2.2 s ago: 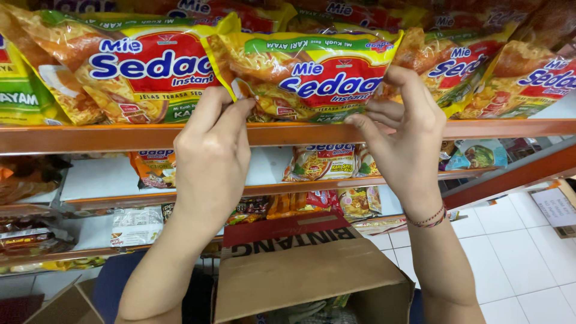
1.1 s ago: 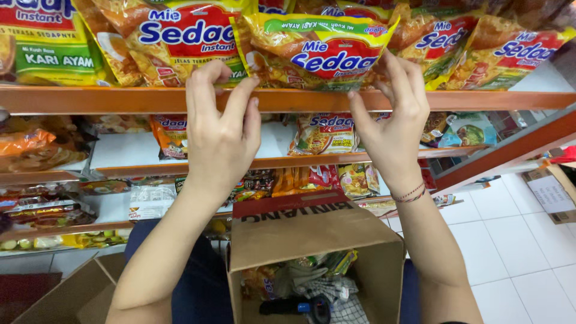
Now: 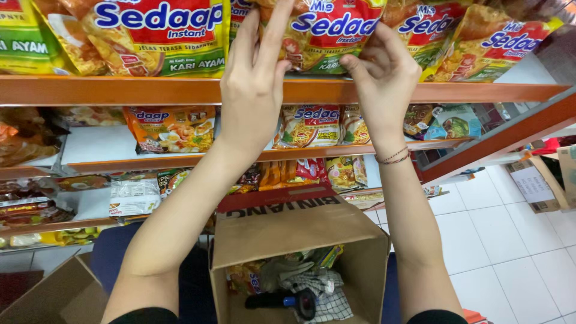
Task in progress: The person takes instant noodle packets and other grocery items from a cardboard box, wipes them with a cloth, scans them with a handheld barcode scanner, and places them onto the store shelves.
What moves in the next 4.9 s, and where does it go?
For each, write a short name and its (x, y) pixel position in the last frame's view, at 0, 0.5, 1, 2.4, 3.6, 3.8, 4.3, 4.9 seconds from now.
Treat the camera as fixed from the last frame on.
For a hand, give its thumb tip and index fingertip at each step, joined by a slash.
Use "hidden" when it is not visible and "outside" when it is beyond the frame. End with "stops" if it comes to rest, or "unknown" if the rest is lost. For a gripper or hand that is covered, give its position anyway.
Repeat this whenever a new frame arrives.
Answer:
yellow Mie Sedaap Kari Ayam noodle packet: (322, 31) (318, 30) (322, 20) (311, 40) hidden hidden hidden hidden
green Mie Sedaap Soto noodle packet: hidden hidden hidden hidden (280, 229) (279, 230) (308, 257) (379, 267)
olive green cloth: (288, 270) (288, 270) (288, 270) (288, 270) (288, 270) (288, 270) (282, 256) (277, 245)
left hand: (282, 66)/(285, 15) (280, 68)/(287, 14) (287, 60)/outside (269, 104)/(278, 66) (268, 247)/(265, 233) (267, 242)/(265, 237) (307, 262)/(302, 257) (310, 268)/(305, 253)
right hand: (346, 56)/(365, 26) (340, 63)/(364, 34) (341, 63)/(369, 31) (363, 105)/(386, 75) (327, 250)/(325, 237) (316, 251)/(314, 237) (299, 272)/(299, 242) (395, 269)/(402, 260)

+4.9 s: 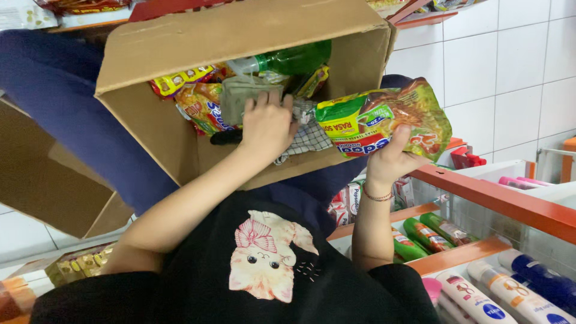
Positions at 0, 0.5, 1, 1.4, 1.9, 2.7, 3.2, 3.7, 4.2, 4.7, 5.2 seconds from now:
green Mie Sedaap Soto noodle packet: (383, 124) (364, 124) (347, 124) (305, 104) (275, 69) (366, 100) (313, 108) (337, 120) (314, 134) (339, 98) (403, 119)
olive green cloth: (243, 97) (267, 88) (256, 121) (331, 165) (299, 118) (279, 146) (238, 138) (274, 166) (292, 117) (298, 138) (221, 111)
left hand: (294, 125)/(288, 107) (257, 97)/(252, 88) (259, 135)/(246, 127) (326, 159)/(361, 151) (324, 151)/(337, 109) (274, 161)/(292, 151) (290, 154)/(270, 99) (269, 175)/(295, 160) (309, 142)/(314, 99) (311, 170)/(339, 161) (267, 128)/(294, 97)
right hand: (404, 127)/(417, 116) (383, 123)/(395, 114) (365, 121)/(372, 109) (346, 135)/(325, 108) (328, 130)/(317, 97) (446, 115)/(445, 66) (387, 107)/(361, 73) (364, 113)/(352, 94) (321, 147)/(294, 118) (394, 117)/(362, 85) (470, 144)/(457, 108)

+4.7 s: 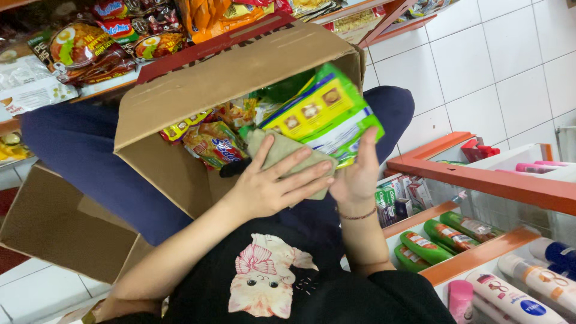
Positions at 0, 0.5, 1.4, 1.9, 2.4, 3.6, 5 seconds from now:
green Mie Sedaap Soto noodle packet: (322, 119) (387, 127) (377, 135) (325, 121) (334, 132) (324, 124) (343, 149)
olive green cloth: (292, 160) (222, 146) (223, 147) (223, 147) (223, 147) (223, 147) hidden
black and white checkered cloth: (299, 157) (299, 157) (330, 140) (313, 163) (283, 165) (289, 190) (220, 143)
left hand: (308, 187)/(330, 175) (265, 155)/(286, 123) (310, 165)/(309, 142) (319, 184)/(319, 178) (294, 189)/(292, 180) (303, 211)/(292, 211) (270, 160)/(272, 147)
right hand: (374, 127)/(340, 103) (452, 140)/(433, 109) (416, 146)/(394, 124) (364, 141)/(323, 132) (379, 126)/(349, 110) (352, 157)/(328, 134) (387, 147)/(323, 132)

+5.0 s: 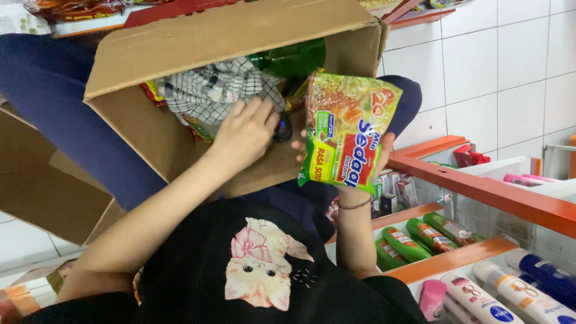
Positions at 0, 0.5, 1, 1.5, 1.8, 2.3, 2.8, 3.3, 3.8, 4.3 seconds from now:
green Mie Sedaap Soto noodle packet: (347, 131) (346, 134) (326, 128) (309, 149) (298, 151) (313, 138) (316, 137) (299, 158) (229, 161) (148, 156)
black handheld barcode scanner: (280, 128) (273, 122) (250, 120) (267, 123) (250, 104) (273, 160) (248, 128) (259, 156) (255, 163) (250, 170)
left hand: (266, 132)/(270, 118) (266, 140)/(261, 123) (259, 153)/(271, 130) (262, 170)/(268, 134) (256, 155)/(262, 112) (269, 195)/(278, 171) (255, 158)/(243, 125) (262, 158)/(260, 139) (207, 196)/(226, 162) (119, 203)/(131, 164)
right hand: (394, 134)/(328, 109) (369, 130)/(321, 108) (335, 144)/(348, 103) (317, 165)/(319, 128) (316, 171)/(313, 136) (320, 162)/(319, 135) (326, 154)/(331, 123) (312, 182)/(329, 164) (267, 189)/(252, 192) (203, 173)/(194, 101)

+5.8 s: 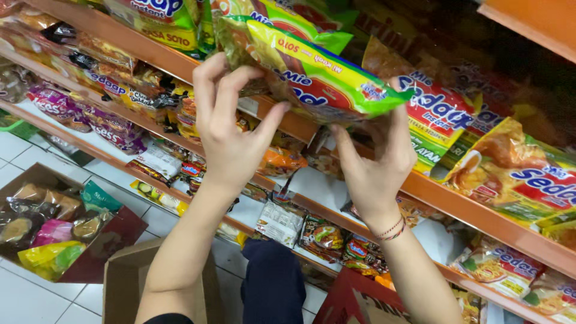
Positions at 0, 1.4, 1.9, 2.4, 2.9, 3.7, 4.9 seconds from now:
green Mie Sedaap Soto noodle packet: (311, 74) (331, 76) (447, 195) stops
Bintang cardboard box with red flap: (360, 304) (360, 304) (360, 304) (360, 304) (360, 304) outside outside
left hand: (284, 104)/(255, 79) (275, 103)/(275, 79) (282, 116)/(276, 87) (350, 224)/(356, 195) outside outside (344, 300)/(326, 311)
right hand: (334, 123)/(376, 93) (344, 132)/(365, 94) (331, 140)/(348, 105) (387, 224)/(411, 197) outside outside outside

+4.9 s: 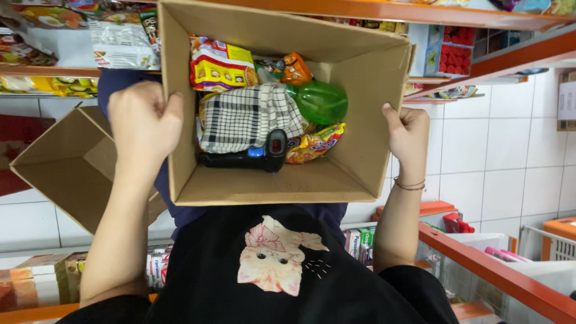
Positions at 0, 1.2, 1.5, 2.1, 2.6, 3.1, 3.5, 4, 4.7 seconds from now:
Bintang cardboard box with red flap: (284, 106) (279, 113) (283, 114) (283, 142) stops
yellow Mie Sedaap Kari Ayam noodle packet: (315, 144) (306, 129) (308, 105) (284, 111) (314, 111) outside hidden outside hidden
left hand: (174, 91)/(160, 114) (309, 115)/(297, 113) (308, 84)/(298, 88) (254, 74)/(270, 71) (291, 140)/(282, 52) unknown
right hand: (388, 103)/(398, 131) (393, 92)/(407, 109) (397, 96)/(408, 115) (388, 120)/(396, 132) (333, 131)/(354, 84) outside outside outside outside

